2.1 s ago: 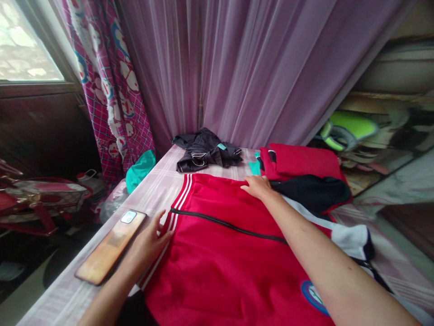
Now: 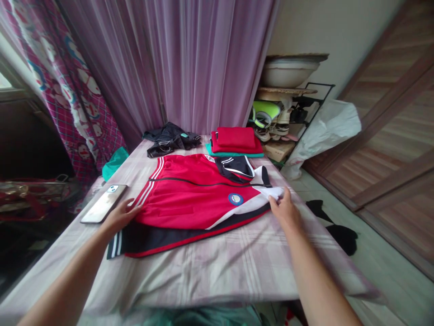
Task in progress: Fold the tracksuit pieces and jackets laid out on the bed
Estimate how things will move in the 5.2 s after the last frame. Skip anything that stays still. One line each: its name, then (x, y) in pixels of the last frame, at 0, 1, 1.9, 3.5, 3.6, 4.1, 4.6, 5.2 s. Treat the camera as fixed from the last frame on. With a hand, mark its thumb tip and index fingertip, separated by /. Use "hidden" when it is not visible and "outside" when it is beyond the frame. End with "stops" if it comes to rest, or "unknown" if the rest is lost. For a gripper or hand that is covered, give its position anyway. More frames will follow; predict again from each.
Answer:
red and navy track jacket: (200, 199) (210, 191) (207, 187) (208, 204) (208, 202) (206, 197) (209, 197) (204, 198)
left hand: (143, 207)/(134, 202) (169, 160)/(169, 163) (165, 211)/(176, 203) (159, 164)/(159, 164) (164, 165)/(163, 165) (166, 155)/(162, 158) (160, 167)/(158, 170) (155, 180)/(151, 184)
right hand: (270, 196)/(285, 188) (207, 206)/(206, 188) unknown

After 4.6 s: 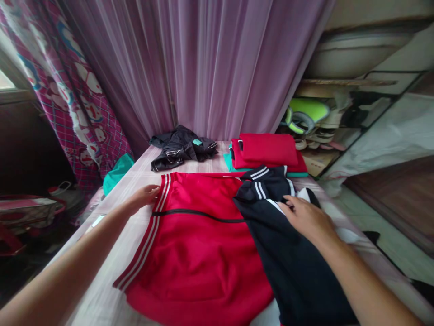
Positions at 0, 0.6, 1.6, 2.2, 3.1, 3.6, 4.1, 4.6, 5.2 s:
red and navy track jacket: (231, 240) (225, 246) (231, 243) (233, 247) (254, 262) (250, 234) (236, 219) (233, 228) (234, 238)
left hand: (165, 188)/(162, 189) (155, 212)/(151, 213) (157, 209)/(155, 214) (164, 222)/(163, 207) (163, 298)/(166, 283) (159, 239)/(162, 229) (150, 238)/(144, 236) unknown
right hand: (282, 202)/(282, 196) (292, 227)/(288, 227) (306, 215)/(311, 215) (293, 224)/(291, 220) (386, 249)/(360, 232) (381, 165)/(367, 153) (340, 245)/(337, 241) (352, 267)/(347, 259) (287, 255)/(280, 237)

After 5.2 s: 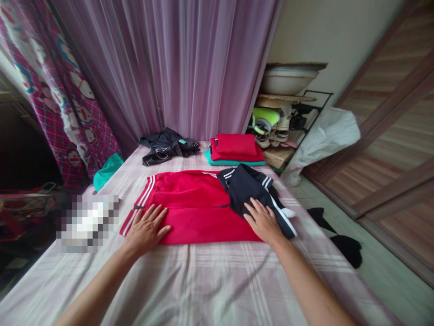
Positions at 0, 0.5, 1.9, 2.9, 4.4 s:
red and navy track jacket: (210, 206) (217, 209) (219, 209) (214, 209) (208, 209)
left hand: (169, 225)/(168, 210) (208, 186)/(211, 183) (188, 187)/(195, 182) (174, 171)/(177, 167) (181, 225)/(178, 208)
right hand: (246, 214)/(243, 204) (266, 209)/(262, 211) (271, 213)/(269, 203) (273, 214)/(270, 210) (217, 217)/(215, 206)

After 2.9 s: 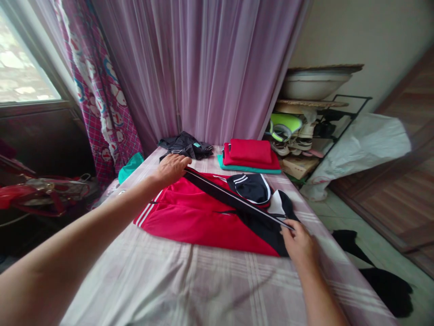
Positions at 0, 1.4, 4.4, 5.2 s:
left hand: (184, 171)/(188, 168) (187, 224)/(185, 208) (158, 179)/(160, 180) (164, 185)/(165, 186)
right hand: (284, 227)/(282, 223) (223, 222)/(222, 210) (298, 149)/(283, 157) (268, 181)/(269, 178)

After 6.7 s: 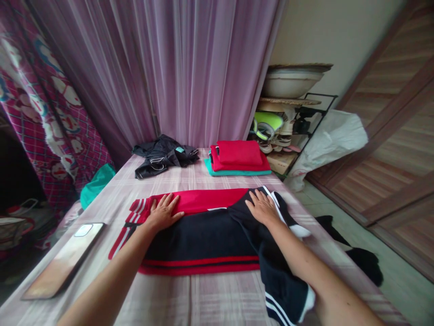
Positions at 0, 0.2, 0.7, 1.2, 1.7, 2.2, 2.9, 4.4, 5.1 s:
left hand: (183, 212)/(179, 196) (180, 214)/(179, 196) (157, 187)/(158, 189) (160, 177)/(158, 180) (181, 198)/(185, 191) (163, 186)/(165, 180) (149, 215)/(159, 211) (239, 266)/(229, 247) (153, 268)/(169, 260)
right hand: (247, 201)/(250, 192) (249, 202)/(250, 193) (215, 207)/(215, 197) (214, 172)/(213, 173) (213, 168)/(213, 170) (216, 174)/(213, 174) (250, 235)/(233, 229) (234, 232)/(233, 237) (252, 251)/(245, 242)

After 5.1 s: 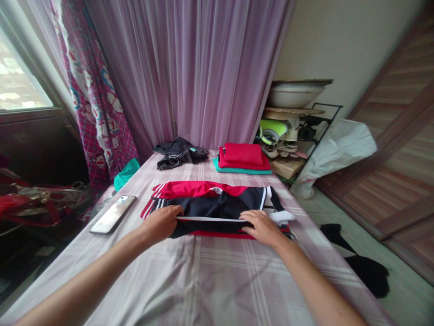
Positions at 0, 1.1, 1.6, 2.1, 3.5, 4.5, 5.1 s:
left hand: (171, 220)/(182, 219) (179, 186)/(180, 181) (200, 197)/(196, 186) unknown
right hand: (244, 226)/(239, 220) (257, 190)/(254, 189) (219, 195)/(221, 190) (233, 188)/(235, 181) (229, 202)/(232, 195) (204, 190)/(204, 183) (268, 199)/(258, 193)

